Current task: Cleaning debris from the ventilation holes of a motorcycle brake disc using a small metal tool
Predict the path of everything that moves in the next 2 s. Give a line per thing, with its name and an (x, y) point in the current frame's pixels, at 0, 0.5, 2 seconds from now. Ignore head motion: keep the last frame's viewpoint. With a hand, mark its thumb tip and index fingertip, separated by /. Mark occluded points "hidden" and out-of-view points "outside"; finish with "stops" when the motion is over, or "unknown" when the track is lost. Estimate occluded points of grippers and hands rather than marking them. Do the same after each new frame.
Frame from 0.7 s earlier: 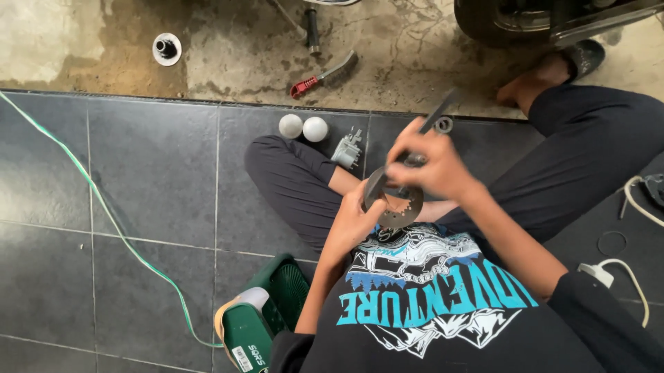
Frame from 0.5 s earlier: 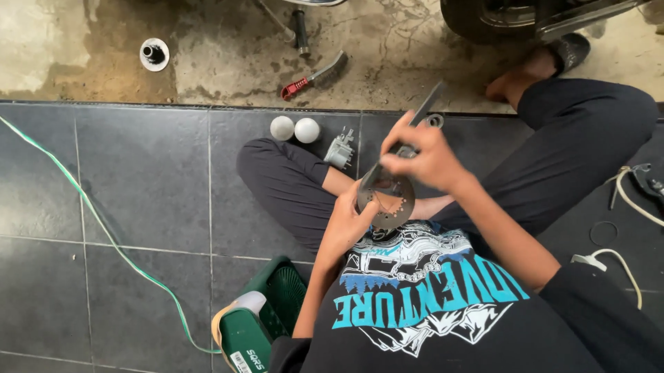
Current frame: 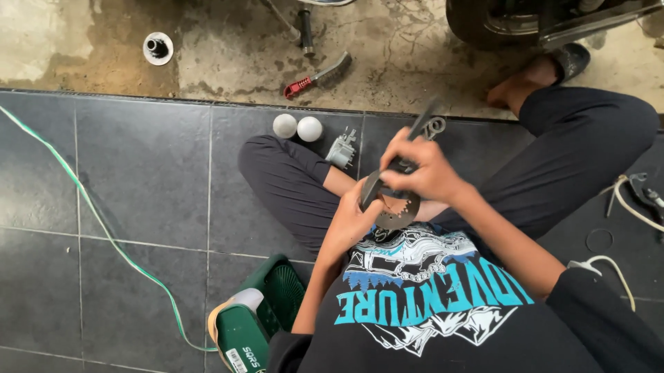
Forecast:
long flat metal tool: (400, 151) (415, 131) (394, 152)
right hand: (383, 175)/(386, 166) (389, 160)/(394, 153) (381, 174)/(382, 167)

